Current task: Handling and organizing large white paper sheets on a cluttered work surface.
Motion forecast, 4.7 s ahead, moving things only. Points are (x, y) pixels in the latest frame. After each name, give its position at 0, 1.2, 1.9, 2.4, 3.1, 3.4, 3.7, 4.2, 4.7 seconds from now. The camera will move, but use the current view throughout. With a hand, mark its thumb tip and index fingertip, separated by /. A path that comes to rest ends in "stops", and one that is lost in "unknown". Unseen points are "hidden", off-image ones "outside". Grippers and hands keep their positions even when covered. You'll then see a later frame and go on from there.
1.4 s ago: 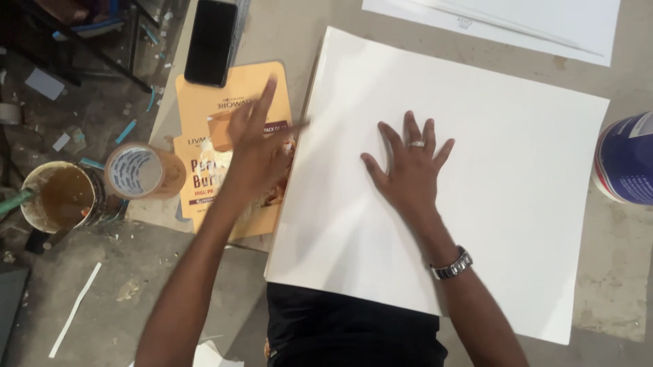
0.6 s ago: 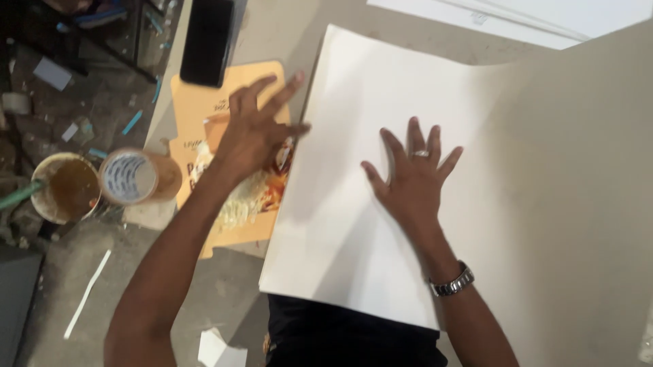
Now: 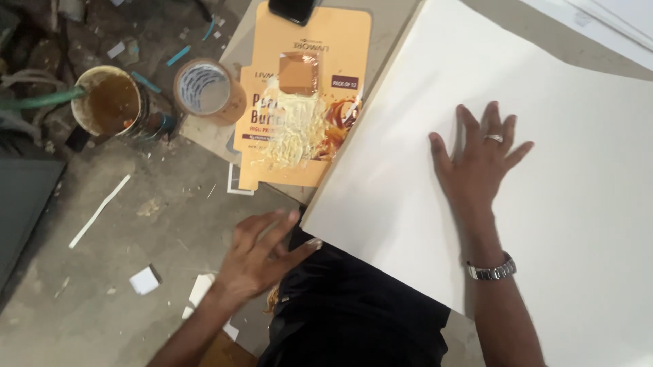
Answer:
large white paper sheet: (495, 199) (652, 44) outside outside outside outside hidden hidden hidden
left hand: (297, 244)/(318, 242) (400, 209)/(373, 161) (399, 222)/(391, 188) (399, 219)/(394, 187) (398, 220)/(394, 188) (403, 216)/(401, 181) (407, 211)/(406, 174) (297, 156)/(287, 128) (289, 144)/(285, 115)
right hand: (432, 137)/(462, 111) (561, 68)/(560, 56) (529, 15)/(538, 26) (523, 22)/(536, 29) (512, 31)/(525, 33) (503, 45)/(523, 29) (447, 112)/(450, 104) (432, 128)/(441, 110) (432, 129)/(443, 111)

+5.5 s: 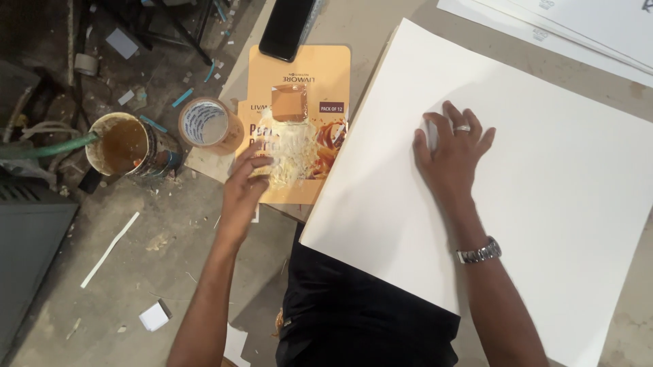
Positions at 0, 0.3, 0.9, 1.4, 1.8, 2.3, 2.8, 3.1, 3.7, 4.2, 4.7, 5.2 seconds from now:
left hand: (265, 183)/(273, 164) (288, 145)/(313, 120) (383, 38)/(391, 23) (386, 42)/(397, 31) (377, 51)/(386, 48) (382, 47)/(389, 46) (390, 23)/(402, 21) (386, 34)/(396, 34) (389, 33)/(401, 28) (362, 85)/(376, 82) (335, 148)/(348, 146) (310, 211)/(320, 209)
right hand: (419, 135)/(428, 118) (416, 137)/(433, 115) (413, 142)/(429, 119) stops

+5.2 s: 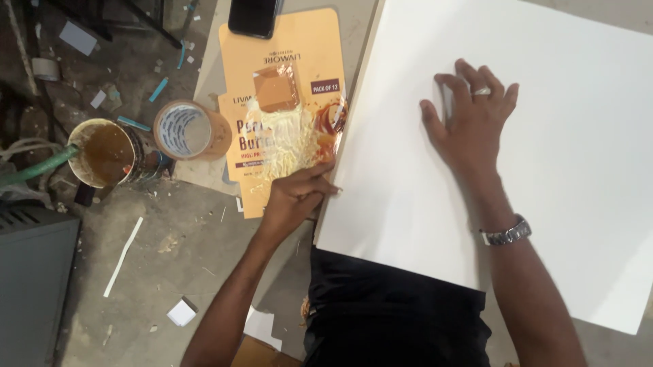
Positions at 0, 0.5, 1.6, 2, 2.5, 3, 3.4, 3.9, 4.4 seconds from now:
large white paper sheet: (510, 143) (510, 143) (510, 143) (510, 143) (510, 143) (510, 143) (510, 143) (510, 143) (526, 114)
left hand: (321, 192)/(332, 189) (298, 259)/(309, 253) (357, 18)/outside outside outside (346, 130)/(356, 126) (310, 246)/(324, 255) (385, 268)/(427, 242) (388, 272)/(422, 232)
right hand: (425, 105)/(441, 80) (432, 107)/(444, 82) (424, 104)/(442, 77) (421, 114)/(438, 86) (421, 112)/(439, 85) (422, 111)/(439, 85) (427, 109)/(447, 86) (448, 123)/(453, 106) (427, 273)/(429, 220)

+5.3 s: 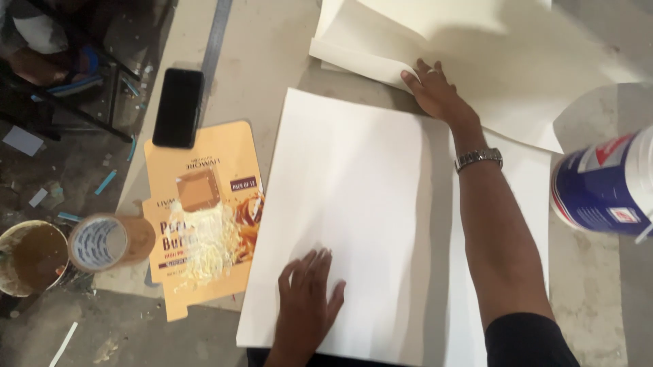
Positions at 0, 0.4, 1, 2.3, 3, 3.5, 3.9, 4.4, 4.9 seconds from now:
large white paper sheet: (474, 51) (467, 42) (476, 33) (474, 30) (478, 19) (480, 20) (474, 28) (468, 29) (471, 33)
right hand: (404, 76)/(416, 65) (386, 92)/(398, 76) (387, 88)/(403, 73) (388, 86)/(401, 67) (387, 86)/(402, 63) (386, 86)/(403, 63) stops

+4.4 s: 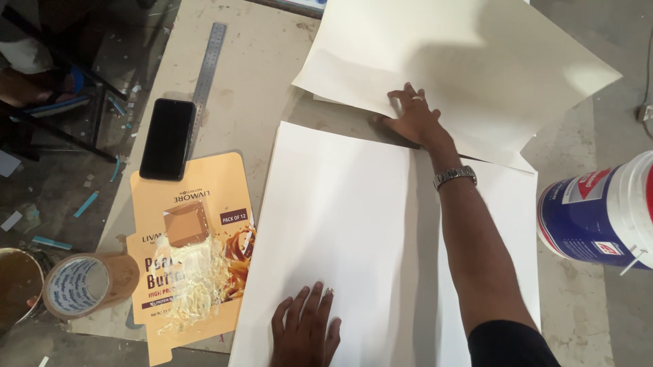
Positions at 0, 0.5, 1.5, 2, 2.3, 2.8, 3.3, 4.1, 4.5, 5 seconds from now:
large white paper sheet: (449, 66) (452, 70) (452, 62) (443, 75) (464, 70) (433, 88) (451, 81) (422, 91) (439, 89) hidden
left hand: (334, 321)/(326, 293) (333, 322)/(326, 294) (335, 318)/(328, 290) (335, 320)/(328, 292) (334, 320)/(327, 292) (336, 319)/(324, 284) (251, 199)/(204, 165) (205, 143)/(144, 95) (353, 311)/(336, 267) (360, 326)/(350, 293)
right hand: (374, 121)/(391, 95) (375, 122)/(392, 97) (371, 123)/(389, 95) (380, 121)/(389, 97) (389, 119)/(387, 100) (387, 132)/(386, 116) (383, 138)/(386, 120) (382, 140)/(386, 120) (383, 140)/(390, 123) (375, 130)/(384, 134)

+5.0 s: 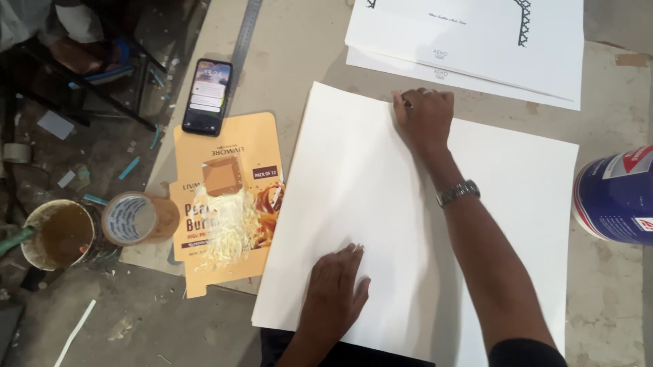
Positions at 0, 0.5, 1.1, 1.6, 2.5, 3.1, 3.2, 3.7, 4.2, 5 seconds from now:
left hand: (367, 282)/(359, 248) (305, 328)/(304, 259) (290, 311)/(300, 253) (294, 313)/(300, 252) (238, 218)/(229, 195) (220, 240)/(214, 226) (211, 243)/(212, 223) (252, 179)/(263, 160) (314, 100)/(316, 83) (309, 102)/(318, 89)
right hand: (394, 97)/(402, 102) (397, 108)/(405, 104) (399, 107)/(406, 102) (356, 160)/(356, 144) (360, 161)/(362, 145) (357, 162)/(363, 145) (355, 163)/(362, 145) (349, 166)/(367, 139) stops

